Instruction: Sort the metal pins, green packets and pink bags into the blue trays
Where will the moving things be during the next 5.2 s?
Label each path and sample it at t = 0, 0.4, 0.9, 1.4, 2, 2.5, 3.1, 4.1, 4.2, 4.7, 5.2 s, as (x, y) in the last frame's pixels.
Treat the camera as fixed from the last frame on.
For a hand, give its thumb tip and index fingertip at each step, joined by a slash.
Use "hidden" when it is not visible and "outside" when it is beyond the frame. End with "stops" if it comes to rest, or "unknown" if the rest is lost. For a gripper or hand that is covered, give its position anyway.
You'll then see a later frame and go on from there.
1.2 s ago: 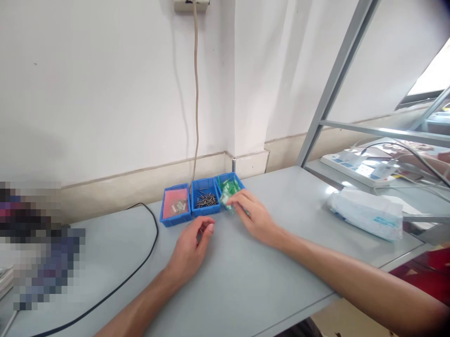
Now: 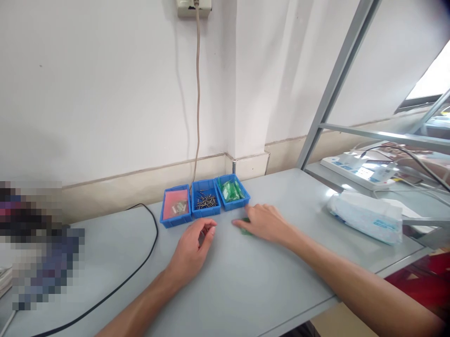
small green packet: (245, 228) (231, 249) (229, 250) (222, 227) (215, 224) (217, 227) (217, 223) (216, 227) (217, 229) (217, 225) (217, 223)
left hand: (214, 229)/(216, 227) (213, 229)/(217, 226) (212, 227)/(215, 226) (219, 234)/(219, 223) (210, 224)/(212, 231) (213, 230)/(216, 223) (209, 226)/(215, 225) (213, 228)/(211, 240) (215, 229)/(210, 243) (209, 228)/(212, 215) (211, 226)/(215, 232)
right hand: (236, 220)/(250, 220) (231, 238)/(226, 237) (232, 245)/(224, 244) (227, 221)/(222, 223) (225, 224)/(223, 226) (223, 229)/(221, 226) (226, 223)/(228, 222) (228, 223)/(224, 220) (230, 223)/(224, 222) (230, 223)/(222, 220) (224, 223)/(224, 228)

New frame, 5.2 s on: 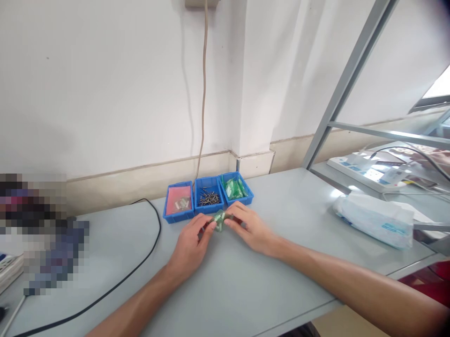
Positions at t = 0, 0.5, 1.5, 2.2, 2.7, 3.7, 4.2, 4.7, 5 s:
small green packet: (219, 220) (219, 223) (216, 220) (219, 221) (231, 193) (235, 189) stops
left hand: (214, 223)/(217, 229) (213, 223)/(214, 213) (213, 221)/(207, 235) (214, 222)/(216, 229) (214, 223)/(216, 222) stops
right hand: (227, 221)/(227, 225) (234, 221)/(225, 221) (233, 222)/(225, 223) (229, 220)/(227, 221) (239, 204)/(239, 207) (248, 190)/(242, 188) (244, 194)/(239, 195) (241, 197)/(236, 195) (244, 198)/(233, 195)

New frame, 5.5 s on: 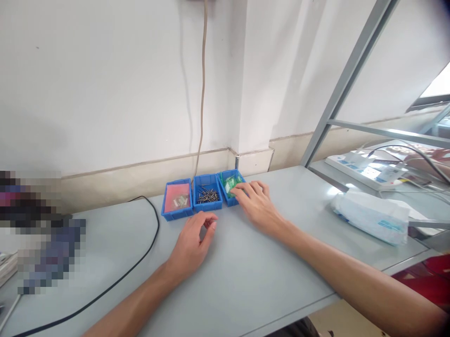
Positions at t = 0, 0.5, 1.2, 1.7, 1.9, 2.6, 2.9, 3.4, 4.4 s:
left hand: (214, 224)/(217, 222) (214, 224)/(217, 222) (214, 225)/(218, 222) (215, 225)/(219, 224) (215, 225)/(219, 226) (216, 227)/(221, 229) (217, 228)/(221, 231) stops
right hand: (244, 196)/(230, 194) (230, 207)/(224, 184) (227, 211)/(225, 184) (227, 213)/(222, 189) (228, 211)/(223, 190) (229, 212)/(222, 191) (228, 212)/(223, 191) (229, 211)/(223, 191) (223, 228)/(213, 218)

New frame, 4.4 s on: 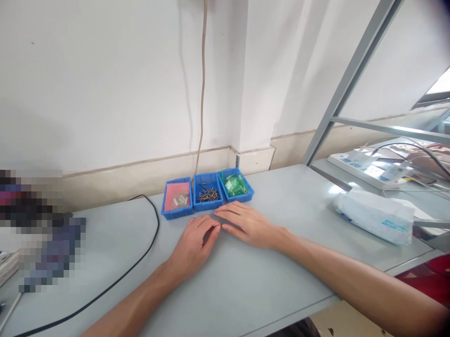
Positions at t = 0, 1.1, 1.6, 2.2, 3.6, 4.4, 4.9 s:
blue tray with pink bags: (177, 198) (177, 198) (180, 197) (180, 203) (181, 222) stops
left hand: (218, 227)/(221, 233) (204, 216)/(209, 216) (179, 196)/(184, 191) (179, 200)/(187, 200) (186, 206)/(188, 217) stops
right hand: (223, 227)/(213, 217) (229, 219)/(217, 201) stops

